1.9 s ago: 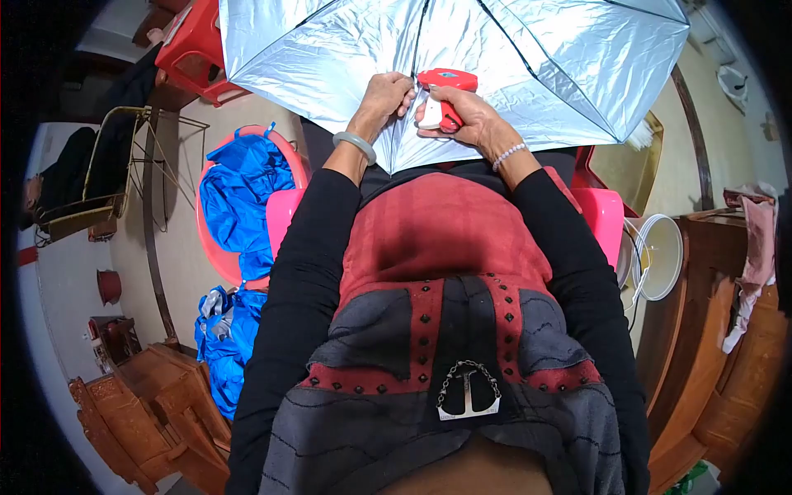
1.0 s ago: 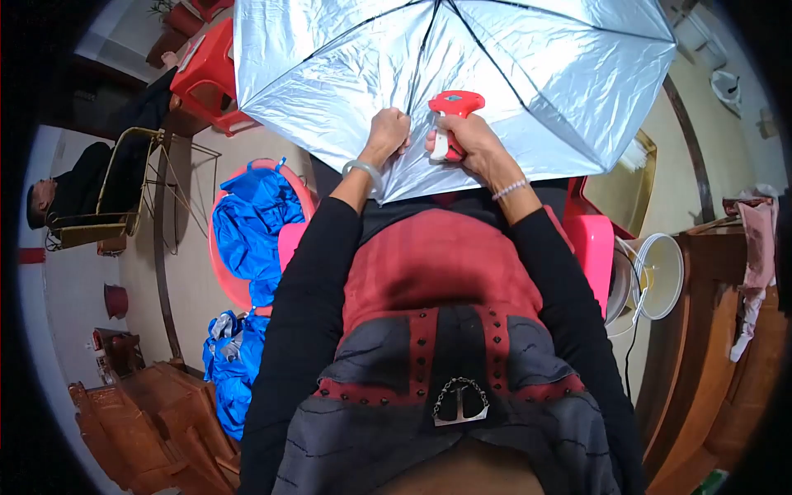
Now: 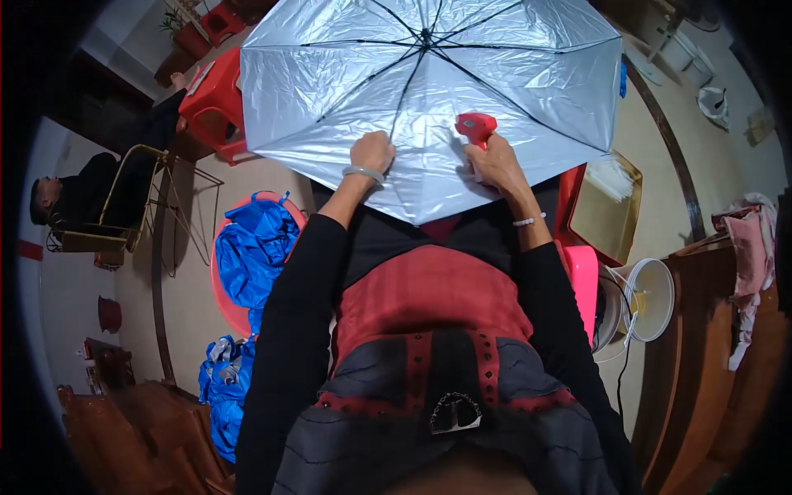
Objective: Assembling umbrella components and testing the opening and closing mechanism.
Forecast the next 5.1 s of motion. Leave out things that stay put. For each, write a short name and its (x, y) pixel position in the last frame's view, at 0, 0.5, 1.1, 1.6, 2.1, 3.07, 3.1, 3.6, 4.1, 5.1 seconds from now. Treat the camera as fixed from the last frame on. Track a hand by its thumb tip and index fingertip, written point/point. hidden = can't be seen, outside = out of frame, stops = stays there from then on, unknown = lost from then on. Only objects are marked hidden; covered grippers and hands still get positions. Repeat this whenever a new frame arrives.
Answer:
open silver-lined umbrella: (427, 80) (415, 97) (418, 108) (417, 106) (418, 108) (408, 73) (408, 73) (424, 83) (424, 93) (421, 108)
red tagging gun: (476, 134) (467, 155) (441, 164) (446, 167) (443, 167) (482, 119) (481, 116) (462, 139) (455, 148) (438, 160)
left hand: (390, 146)/(381, 147) (395, 153)/(393, 160) (409, 161)/(416, 163) (416, 161)/(420, 167) (416, 162)/(419, 170) (337, 137)/(332, 135) (324, 132)/(319, 129) (431, 147)/(420, 144) (400, 145)/(393, 146) (399, 152)/(405, 162)
right hand: (470, 147)/(477, 146) (457, 157)/(451, 158) (429, 170)/(427, 173) (438, 163)/(431, 167) (430, 165)/(425, 169) (473, 135)/(488, 132) (474, 133)/(490, 131) (450, 147)/(448, 155) (441, 152)/(437, 155) (427, 170)/(424, 169)

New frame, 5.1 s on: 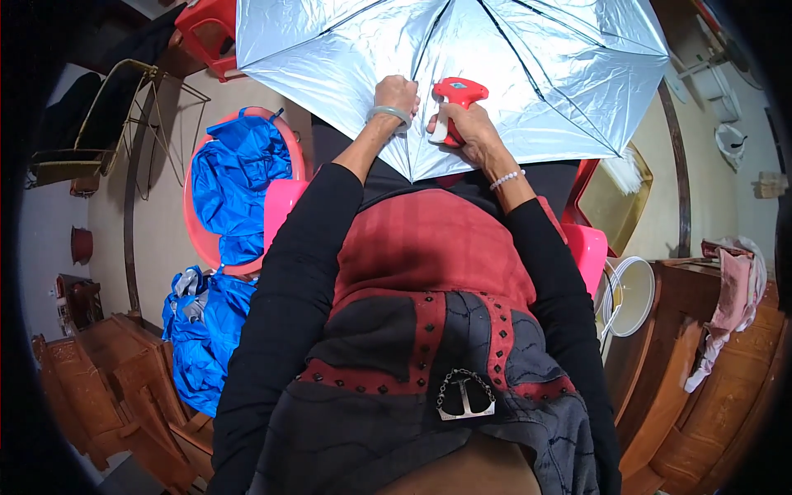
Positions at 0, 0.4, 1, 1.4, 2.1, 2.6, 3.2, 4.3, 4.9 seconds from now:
open silver-lined umbrella: (448, 47) (448, 47) (448, 53) (450, 56) (449, 56) (448, 55) (452, 42) (462, 20) (449, 46)
red tagging gun: (457, 103) (455, 104) (460, 107) (460, 106) (459, 106) (455, 105) (456, 106) (468, 83) (485, 102)
left hand: (413, 87)/(417, 99) (414, 89)/(419, 101) (425, 92)/(428, 102) (423, 90)/(427, 102) (421, 92)/(427, 97) (422, 93)/(427, 99) (424, 95)/(425, 102) stops
right hand: (443, 110)/(438, 109) (441, 109)/(437, 107) (450, 102)/(442, 105) (451, 102)/(442, 103) (451, 104)/(444, 103) (443, 107)/(438, 108) (443, 111)/(440, 111) (458, 100)/(469, 101) (474, 103)/(468, 105)

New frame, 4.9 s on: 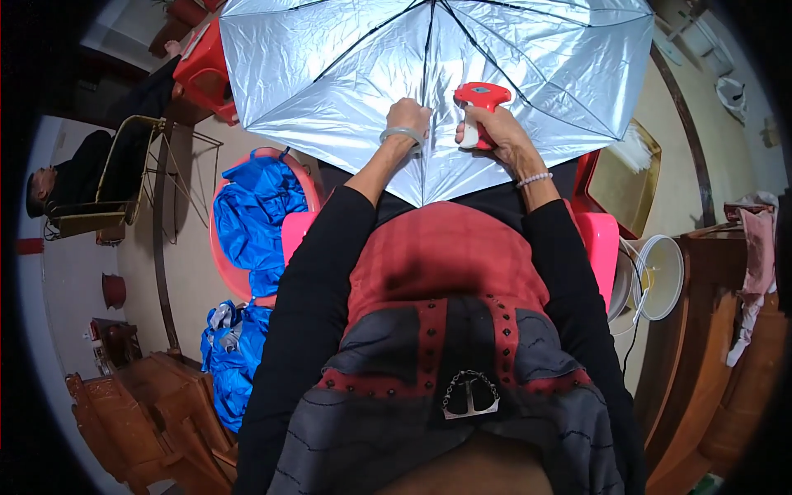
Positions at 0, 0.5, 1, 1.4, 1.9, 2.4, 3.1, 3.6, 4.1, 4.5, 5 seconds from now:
open silver-lined umbrella: (436, 59) (437, 62) (438, 61) (437, 62) (435, 64) (434, 66) (433, 66) (433, 58) (446, 34) (437, 40) (431, 44)
red tagging gun: (479, 108) (459, 114) (456, 124) (458, 127) (456, 125) (458, 126) (457, 127) (453, 123) (469, 87) (476, 95) (486, 103)
left hand: (427, 113)/(422, 123) (420, 117)/(430, 121) (427, 124)/(429, 128) (421, 121)/(429, 131) (421, 120)/(427, 129) (420, 121)/(426, 128) (421, 120)/(426, 127) (420, 121)/(427, 130) (395, 107)/(391, 113) (371, 99)/(360, 101) (425, 120)/(410, 120)
right hand: (468, 112)/(464, 114) (447, 121)/(445, 121) (438, 126)/(437, 129) (446, 125)/(440, 127) (442, 128)/(437, 129) (447, 125)/(440, 126) (445, 130)/(441, 130) (441, 129)/(443, 136) (467, 105)/(477, 99) (478, 110)/(488, 105) (481, 113)/(492, 119)

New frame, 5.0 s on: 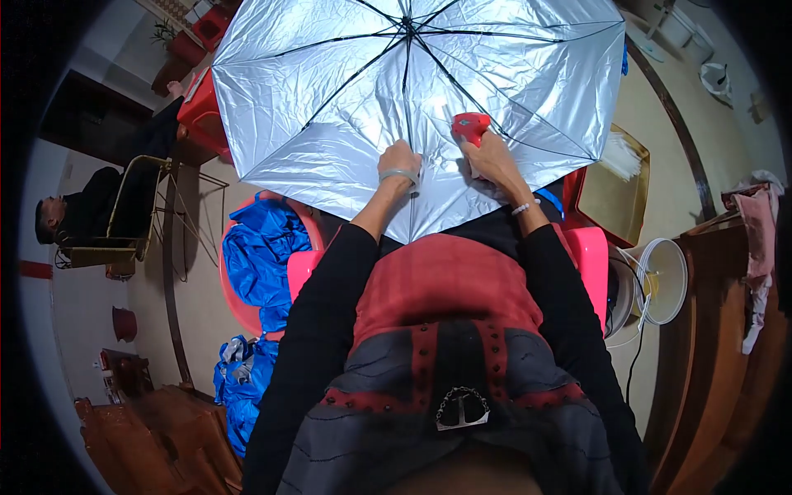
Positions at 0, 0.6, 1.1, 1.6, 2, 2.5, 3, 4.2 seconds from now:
open silver-lined umbrella: (415, 80) (419, 99) (419, 102) (419, 107) (421, 105) (419, 107) (424, 104) (384, 52)
red tagging gun: (471, 132) (442, 144) (435, 160) (438, 163) (439, 163) (440, 164) (440, 163) (407, 106)
left hand: (417, 155)/(403, 156) (407, 152)/(406, 152) (407, 159)/(409, 154) (413, 174)/(405, 167) (413, 160)/(412, 166) (407, 158)/(413, 172) (412, 159)/(418, 169) (295, 123)/(290, 119)
right hand: (467, 143)/(478, 147) (431, 151)/(429, 155) (422, 167)/(422, 168) (425, 164)/(420, 167) (425, 165)/(420, 168) (430, 158)/(423, 163) (429, 161)/(420, 166) (427, 137)/(430, 128)

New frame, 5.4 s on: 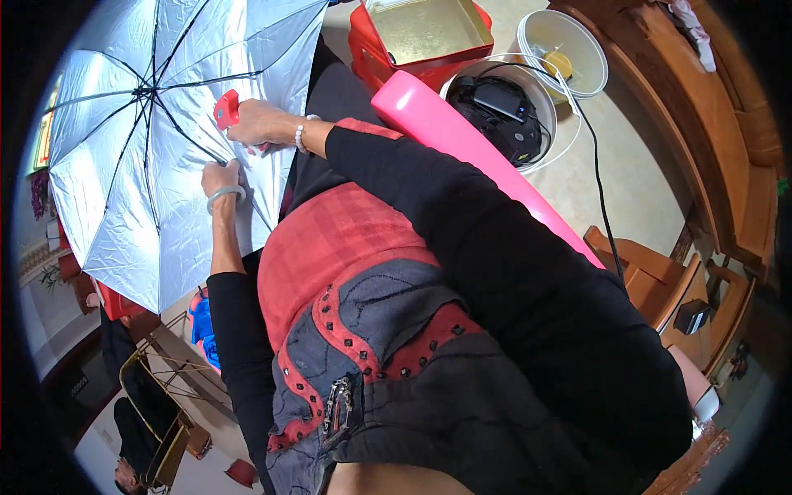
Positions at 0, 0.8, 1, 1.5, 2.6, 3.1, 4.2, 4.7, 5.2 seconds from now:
open silver-lined umbrella: (171, 118) (197, 147) (199, 144) (201, 139) (198, 139) (197, 141) (166, 136) (167, 137) (184, 131)
red tagging gun: (229, 114) (241, 134) (244, 147) (239, 158) (247, 153) (246, 153) (217, 146) (254, 110) (241, 142)
left hand: (234, 162)/(223, 174) (229, 182)/(238, 178) (234, 171)/(244, 171) (235, 171)/(248, 168) (233, 172)/(242, 170) (234, 173)/(242, 171) (191, 209)/(191, 218) (238, 166)/(231, 179) (230, 166)/(231, 173)
right hand: (232, 134)/(249, 134) (241, 150)/(246, 151) (246, 162)/(248, 164) (239, 170)/(243, 173) (236, 162)/(240, 167) (243, 166)/(247, 169) (222, 162)/(237, 146) (249, 125)/(253, 127) (239, 157)/(242, 156)

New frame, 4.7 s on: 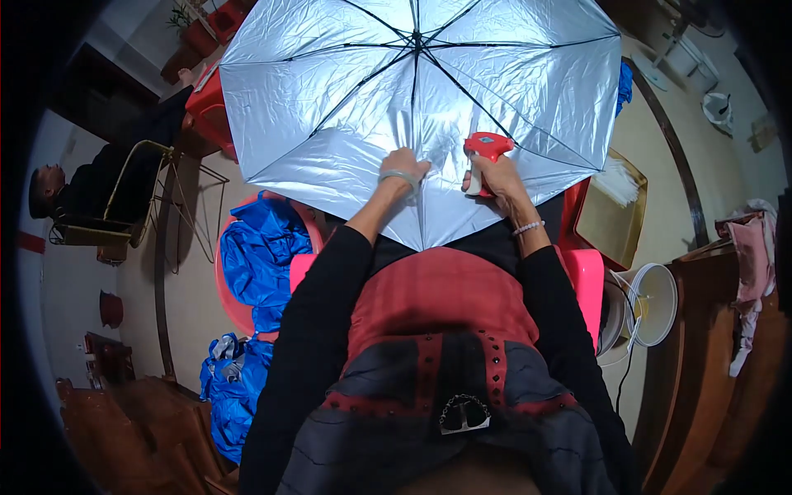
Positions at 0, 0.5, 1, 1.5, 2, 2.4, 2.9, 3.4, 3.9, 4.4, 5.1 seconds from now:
open silver-lined umbrella: (418, 87) (423, 97) (423, 115) (425, 116) (425, 117) (423, 118) (423, 116) (421, 104) (424, 94) (424, 92) (421, 99)
red tagging gun: (486, 156) (457, 161) (443, 169) (445, 173) (447, 176) (446, 175) (445, 174) (442, 173) (442, 143) (484, 121) (487, 149)
left hand: (427, 167)/(408, 165) (418, 158)/(411, 162) (409, 170)/(415, 167) (411, 169)/(420, 173) (413, 168)/(420, 184) (413, 168)/(419, 176) (416, 169)/(421, 176) (413, 164)/(414, 170) (393, 156)/(390, 158) (337, 136)/(328, 137) (417, 164)/(406, 159)
right hand: (475, 160)/(472, 163) (446, 167)/(444, 168) (434, 177)/(432, 178) (433, 174)/(431, 179) (434, 174)/(430, 177) (438, 171)/(429, 174) (433, 173)/(426, 175) (428, 173)/(425, 181) (441, 155)/(440, 158) (481, 140)/(490, 126) (481, 158)/(481, 156)

